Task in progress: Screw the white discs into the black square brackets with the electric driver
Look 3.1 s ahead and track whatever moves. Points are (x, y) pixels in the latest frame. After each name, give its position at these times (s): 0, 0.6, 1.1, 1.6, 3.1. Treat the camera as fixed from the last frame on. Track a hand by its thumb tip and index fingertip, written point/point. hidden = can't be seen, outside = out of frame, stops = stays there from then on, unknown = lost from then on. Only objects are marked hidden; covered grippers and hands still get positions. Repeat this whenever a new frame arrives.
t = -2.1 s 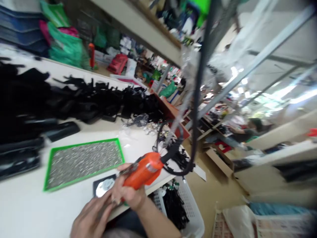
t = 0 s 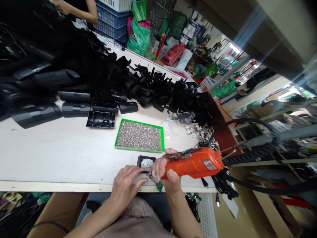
orange electric screwdriver: (191, 164) (165, 153) hidden hidden (92, 77)
white disc with circuit board and cord: (142, 177) (145, 168) hidden hidden (166, 167)
black square bracket: (146, 163) (146, 163) (146, 163) (146, 163) (152, 164)
left hand: (145, 177)/(144, 172) (140, 173)/(145, 171) (145, 176)/(143, 176) (145, 176)/(142, 177) (160, 172)/(160, 159)
right hand: (170, 170)/(166, 154) (147, 156)/(147, 147) unknown

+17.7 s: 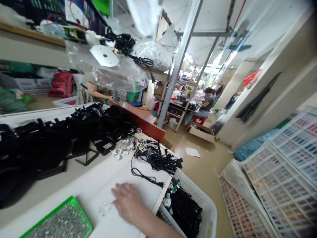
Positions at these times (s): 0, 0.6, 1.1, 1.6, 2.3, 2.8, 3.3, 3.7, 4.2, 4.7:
white disc with circuit board and cord: hidden (150, 142) (143, 134) (132, 150) (113, 154) (111, 151) (119, 146) (124, 138) (118, 146) (143, 187)
right hand: (118, 196)/(116, 186) (152, 141)/(153, 138) (151, 129)/(148, 129) (158, 133)/(156, 135) (158, 139)/(157, 138) (146, 173)/(147, 175) (153, 143)/(156, 148) (148, 178)/(146, 175) (161, 154)/(158, 152) (176, 156)/(171, 154)

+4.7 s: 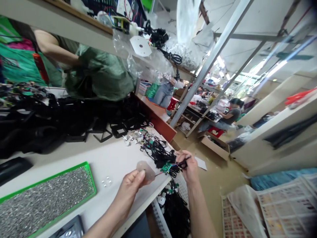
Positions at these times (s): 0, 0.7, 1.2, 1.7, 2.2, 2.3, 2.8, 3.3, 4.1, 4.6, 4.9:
white disc with circuit board and cord: (145, 172) (149, 194) (151, 192) (143, 210) (133, 232) (129, 235) (134, 219) (146, 184) (135, 193) (124, 201) (113, 211)
clear bag full of lenses: hidden (209, 107) (209, 107) (209, 107) (117, 166) (117, 166) (119, 153) stops
left hand: (146, 170)/(150, 179) (154, 194)/(153, 200) (160, 193)/(155, 190) unknown
right hand: (183, 154)/(177, 152) (185, 187)/(176, 185) (177, 198)/(169, 196) (169, 213)/(157, 205) (122, 198)/(119, 173) (124, 193)/(119, 171) (148, 164)/(148, 155) (162, 178)/(163, 184) (164, 160)/(163, 155) (127, 199)/(126, 196) (118, 199)/(117, 201)

